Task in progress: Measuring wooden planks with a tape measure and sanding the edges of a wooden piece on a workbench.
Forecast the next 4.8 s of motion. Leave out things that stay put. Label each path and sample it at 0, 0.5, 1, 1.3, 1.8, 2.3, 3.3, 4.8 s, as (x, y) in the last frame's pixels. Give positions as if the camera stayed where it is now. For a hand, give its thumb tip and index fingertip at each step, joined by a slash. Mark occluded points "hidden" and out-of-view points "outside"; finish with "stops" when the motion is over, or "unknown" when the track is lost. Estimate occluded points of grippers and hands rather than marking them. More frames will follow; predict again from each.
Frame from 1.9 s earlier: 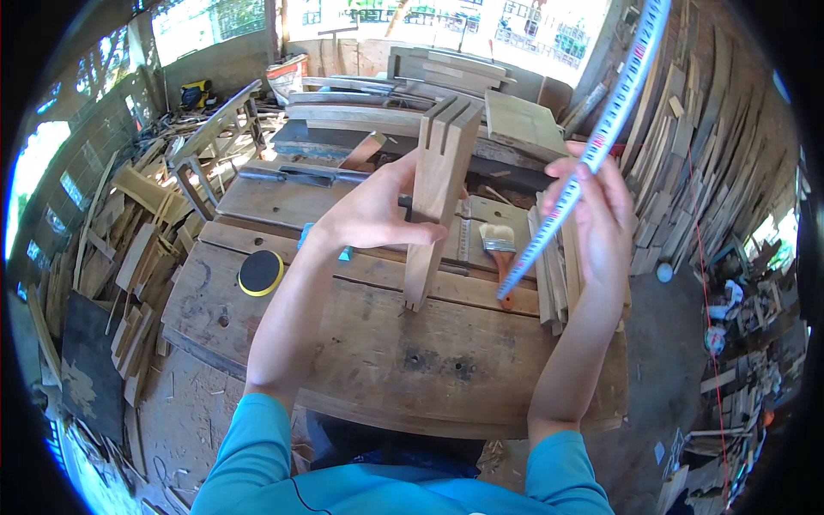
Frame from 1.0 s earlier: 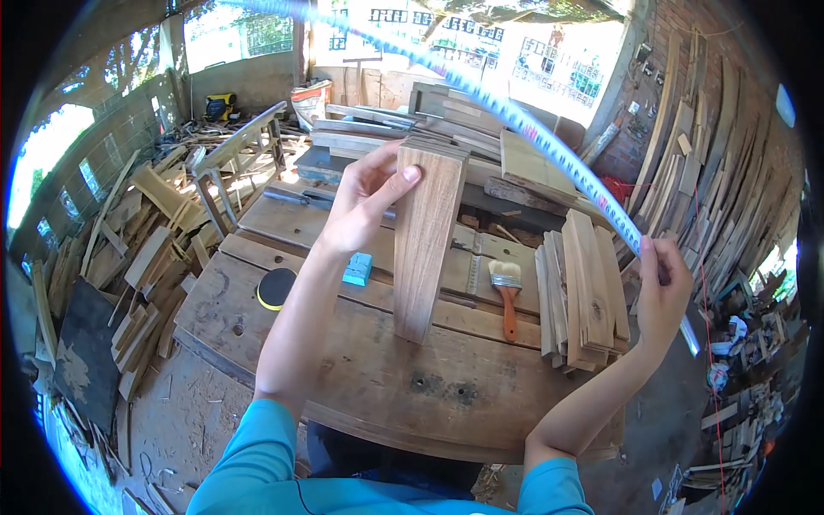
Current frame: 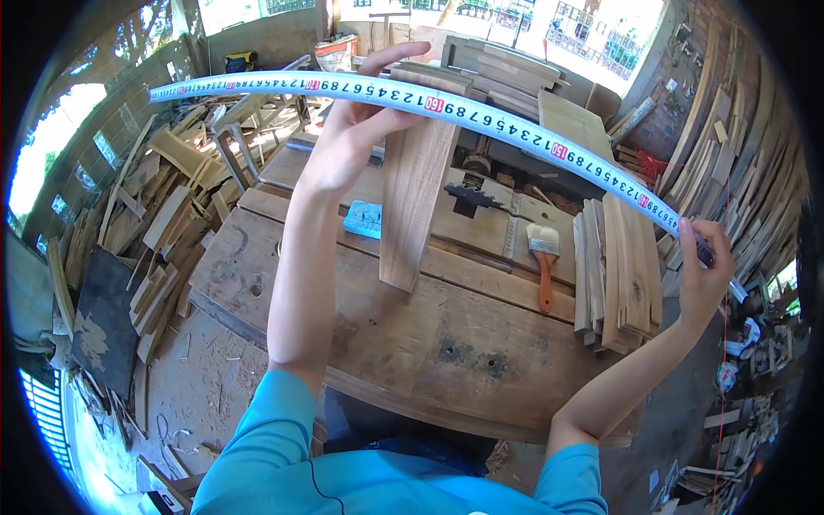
slotted wooden plank: (415, 187) (418, 186) (421, 189) (422, 194) (501, 243) (504, 241) (510, 245) (495, 257)
metal measuring tape: (483, 118) (474, 112) (481, 113) (470, 124) (539, 172) (545, 186) (545, 187) (472, 162)
left hand: (421, 117)/(424, 51) (414, 79)/(439, 58) (421, 80)/(446, 70) (425, 81)/(441, 66) (503, 132)/(517, 117) (514, 172)/(526, 131) (514, 216)/(522, 144) (542, 233)/(550, 169)
right hand: (683, 226)/(691, 236) (695, 231)/(701, 241) (705, 234)/(711, 234) (568, 219)/(596, 173) (613, 222)/(611, 194) (622, 237)/(623, 211) (626, 244)/(629, 218) (641, 242)/(640, 224)

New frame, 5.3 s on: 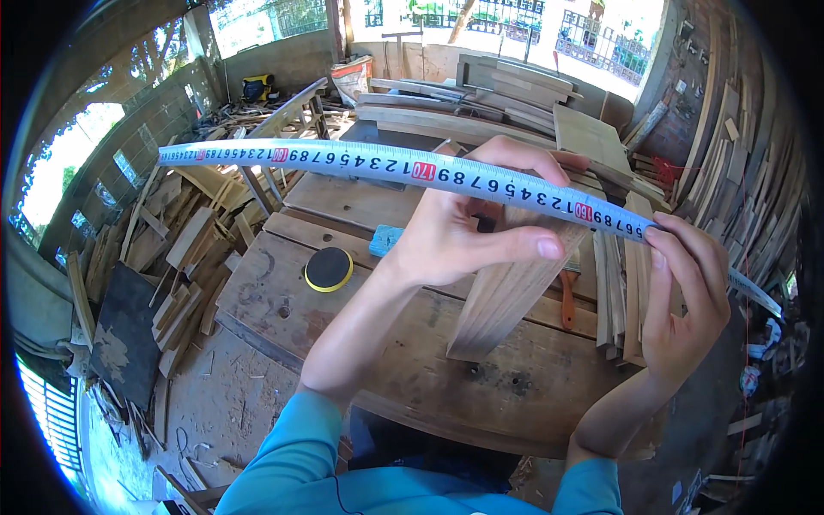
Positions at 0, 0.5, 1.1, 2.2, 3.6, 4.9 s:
slotted wooden plank: (512, 278) (518, 282) (524, 272) (519, 265) (473, 241) (496, 256)
metal measuring tape: (496, 185) (497, 192) (507, 194) (509, 177) (559, 123) (549, 155)
left hand: (556, 264)/(561, 185) (545, 279)/(561, 179) (556, 248)/(563, 188) (558, 226)/(547, 161) (480, 147)/(481, 110) (506, 201)/(518, 137)
right hand: (656, 249)/(652, 231) (658, 247)/(655, 230) (653, 250)/(652, 233) (638, 244)/(636, 223) (677, 227)/(679, 208) (659, 235)/(679, 211)

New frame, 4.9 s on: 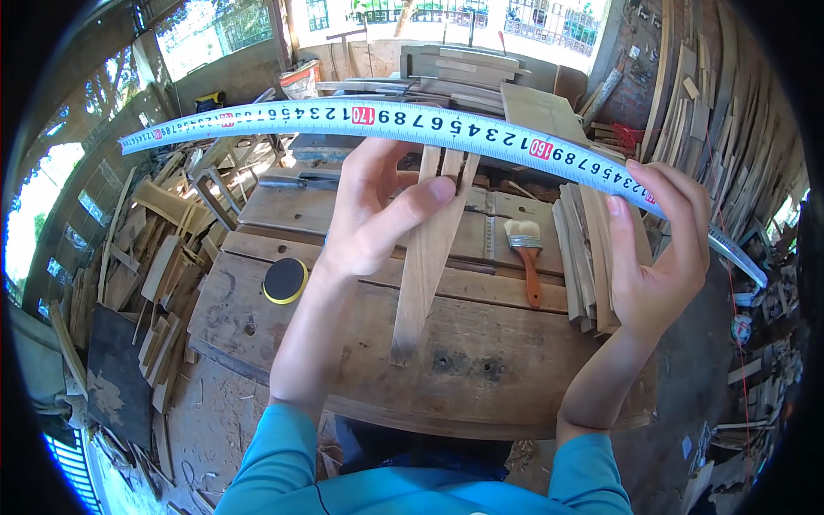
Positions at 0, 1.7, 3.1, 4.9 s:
slotted wooden plank: (429, 245) (428, 245) (431, 252) (414, 235)
metal measuring tape: (470, 130) (472, 136) (486, 106) (460, 133)
left hand: (429, 186)/(439, 117) (438, 183)/(444, 124) (487, 214)/(453, 109) (413, 136)/(423, 125)
right hand: (610, 196)/(628, 167) (609, 203)/(632, 175) (619, 195)/(639, 169) (580, 197)/(599, 170)

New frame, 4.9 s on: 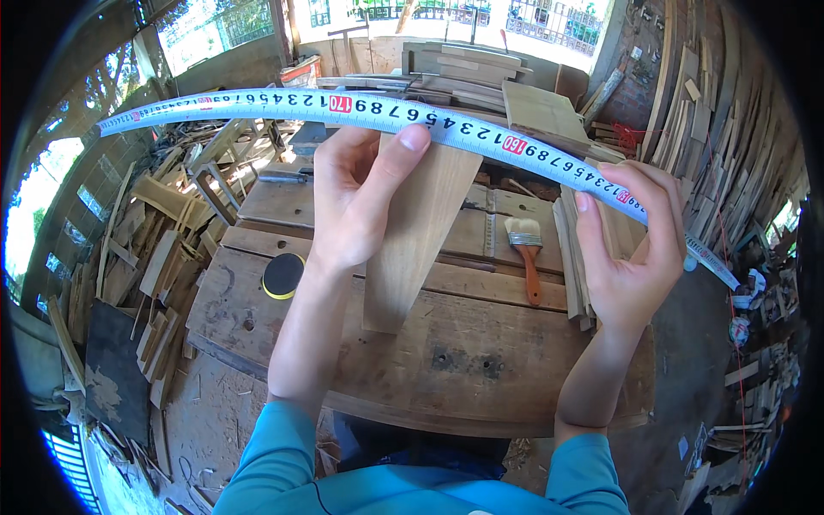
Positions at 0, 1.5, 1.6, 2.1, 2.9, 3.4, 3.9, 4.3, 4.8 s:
slotted wooden plank: (416, 232) (428, 227) (427, 227) (425, 235) (449, 245) (452, 251) (448, 241) (456, 212) (432, 185)
metal measuring tape: (463, 130) (473, 146) (472, 149) (467, 155) (476, 172) (483, 174) (485, 163) (554, 133) (532, 137)
left hand: (416, 132)/(427, 122) (389, 141)/(434, 161) (390, 141)/(432, 160) (398, 145)/(437, 157) (434, 155)/(466, 189) (451, 179)/(467, 159) (450, 150)/(466, 190) (486, 227)/(457, 159) (425, 120)/(397, 106)
right hand: (581, 196)/(601, 170) (589, 208)/(608, 176) (585, 212)/(604, 181) (586, 226)/(602, 186) (523, 235)/(518, 201) (529, 245)/(524, 205) (549, 241)/(517, 194) (579, 209)/(560, 153) (553, 195)/(540, 151)

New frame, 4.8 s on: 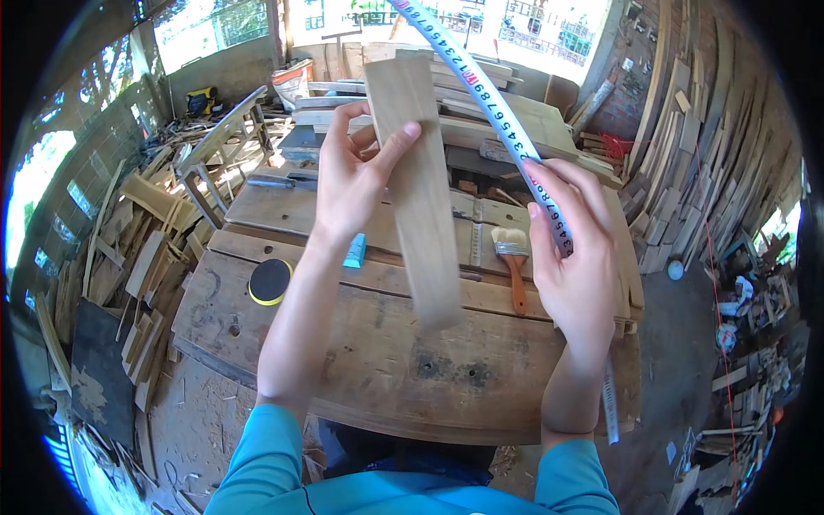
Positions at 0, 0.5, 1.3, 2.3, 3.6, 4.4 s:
slotted wooden plank: (420, 193) (349, 180) (304, 161) (301, 162) (302, 165) (299, 171)
metal measuring tape: (521, 148) (419, 156) (376, 134) (376, 140) (379, 143) (380, 157)
left hand: (415, 127)/(387, 112) (246, 119)/(268, 121) (188, 141)/(214, 130) (182, 148)/(208, 121) (177, 147)/(206, 122) (173, 154)/(200, 125)
right hand: (541, 206)/(529, 162) (483, 228)/(458, 195) (536, 225)/(520, 211) (538, 224)/(526, 213) (536, 226)/(522, 213) (528, 227)/(513, 218)

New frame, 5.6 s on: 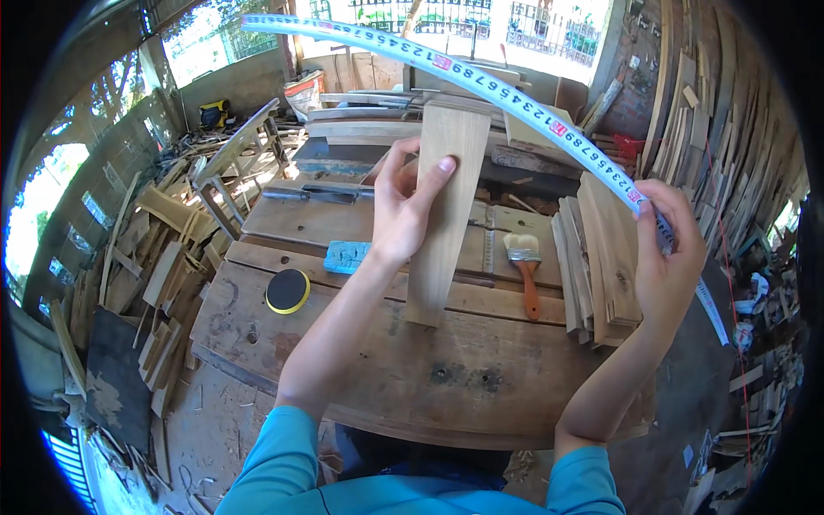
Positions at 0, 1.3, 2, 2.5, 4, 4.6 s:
slotted wooden plank: (443, 212) (463, 332) (442, 354) (432, 356) (431, 357) (446, 351)
metal measuring tape: (547, 124) (621, 207) (659, 237) (640, 215) hidden (647, 361)
left hand: (446, 162)/(430, 145) (472, 365)/(486, 315) (452, 380)/(452, 338) (468, 384)/(461, 340) (463, 383)/(458, 342) (480, 376)/(472, 334)
right hand: (646, 205)/(639, 187) (614, 211)/(625, 209) (656, 240)/(658, 231) (636, 212)/(638, 210) (500, 255)/(493, 249) (484, 275)/(479, 271)

